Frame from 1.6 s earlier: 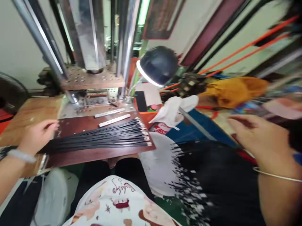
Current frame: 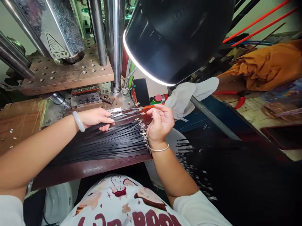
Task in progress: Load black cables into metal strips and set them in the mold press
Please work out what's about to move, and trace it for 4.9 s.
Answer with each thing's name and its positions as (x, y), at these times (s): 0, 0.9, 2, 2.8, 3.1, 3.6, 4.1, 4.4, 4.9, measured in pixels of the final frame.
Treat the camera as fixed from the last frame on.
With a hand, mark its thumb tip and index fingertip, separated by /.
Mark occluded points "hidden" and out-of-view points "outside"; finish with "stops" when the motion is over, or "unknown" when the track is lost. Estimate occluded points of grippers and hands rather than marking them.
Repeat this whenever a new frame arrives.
small bunch of black cables: (118, 118) (94, 132) (102, 139) (98, 146) (100, 146) (99, 146) (100, 147) (100, 149) (96, 149)
left hand: (118, 125)/(111, 127) (99, 123)/(107, 123) (92, 123)/(99, 123) (96, 130)/(102, 133) (91, 130)/(95, 132) (82, 127)/(89, 126) (91, 130)/(97, 132) (90, 132)/(96, 131) (88, 130)/(92, 131)
right hand: (154, 110)/(154, 106) (100, 118)/(96, 116) (107, 125)/(105, 126) (112, 126)/(112, 126) (112, 122)/(107, 122) (127, 125)/(121, 126) (119, 122)/(120, 125) (108, 124)/(109, 126) (111, 128)/(109, 130)

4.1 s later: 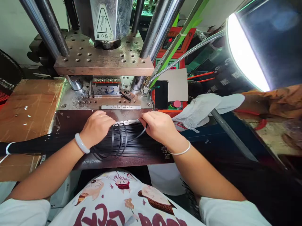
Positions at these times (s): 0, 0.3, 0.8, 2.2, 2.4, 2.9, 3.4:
slotted metal strip: (121, 122) (120, 123) (115, 123) (115, 123) (117, 123) (108, 86) (105, 89)
small bunch of black cables: (117, 141) (117, 142) (112, 141) (112, 142) (113, 143) (110, 110) (104, 111)
left hand: (112, 121)/(115, 125) (109, 123)/(113, 123) (108, 121)/(110, 122) (95, 112)/(97, 107) (100, 118)/(102, 118) (89, 91)/(93, 88) (94, 90)/(103, 85)
right hand: (142, 118)/(141, 121) (129, 118)/(129, 120) (131, 123)/(127, 125) (134, 121)/(132, 123) (134, 121)/(132, 119) (126, 89)/(123, 89) (119, 89)/(111, 83)

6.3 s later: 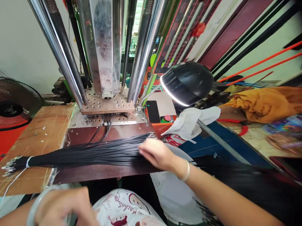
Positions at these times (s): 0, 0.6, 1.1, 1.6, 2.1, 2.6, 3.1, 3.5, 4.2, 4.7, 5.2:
slotted metal strip: (120, 123) (128, 132) (138, 128) (138, 128) (125, 133) (124, 137) (124, 137) (128, 136) (133, 137) (128, 138) (130, 137)
small bunch of black cables: hidden hidden (136, 136) (135, 133) (109, 124) (114, 127) (120, 141) (128, 145) (129, 151) stops
left hand: (88, 215)/(105, 216) (115, 142)/(112, 143) (134, 140)/(124, 141) (137, 136)/(132, 138) (127, 120)/(127, 121) (127, 124)/(125, 124) (119, 131)/(125, 132) (125, 133)/(130, 136) (128, 140)/(130, 141) (119, 134)/(124, 136) (122, 137)/(126, 139)
right hand: (140, 150)/(136, 148) (144, 126)/(143, 120) (164, 125)/(165, 123) (145, 133)/(141, 130) (131, 134)/(128, 131) (124, 131)/(124, 133) (139, 139)/(130, 137) (136, 138)/(131, 138) (150, 141)/(149, 142) (138, 136)/(135, 138) (144, 140)/(140, 136)

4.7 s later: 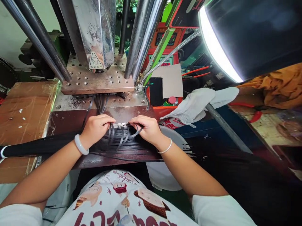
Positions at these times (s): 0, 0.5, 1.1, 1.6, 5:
small bunch of black cables: (119, 138) (119, 138) (116, 140) (115, 140) (116, 144)
left hand: (109, 120)/(116, 123) (114, 124)/(119, 126) (106, 122)/(112, 123) (106, 122)/(112, 123) unknown
right hand: (133, 122)/(130, 125) (139, 127)/(135, 123) (137, 120)/(134, 122) (140, 121)/(133, 125) (109, 77)/(109, 80)

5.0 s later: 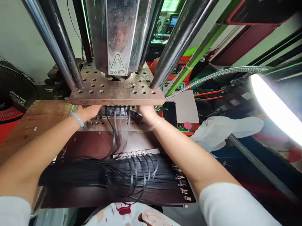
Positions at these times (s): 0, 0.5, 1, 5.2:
slotted metal strip: (118, 110) (125, 130) (135, 128) (131, 128)
small bunch of black cables: (118, 131) (134, 147) (127, 140) (52, 122)
white plastic molding scrap: hidden (132, 127) (182, 149) hidden
right hand: (126, 101)/(125, 103) (150, 133)/(135, 131) (182, 149)/(177, 148) (125, 184)/(130, 156)

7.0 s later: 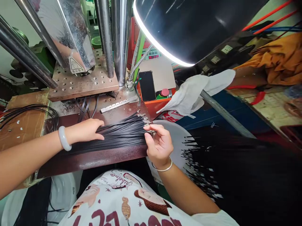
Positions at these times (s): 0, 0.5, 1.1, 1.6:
small bunch of black cables: (113, 126) (117, 119) (118, 113) (107, 122)
left hand: (104, 137)/(101, 132) (120, 127)/(113, 127) (120, 122)/(113, 123) (110, 115)/(116, 114)
right hand: (147, 134)/(150, 127) (146, 136)/(148, 128) (126, 119)/(119, 107) (113, 110)/(110, 105)

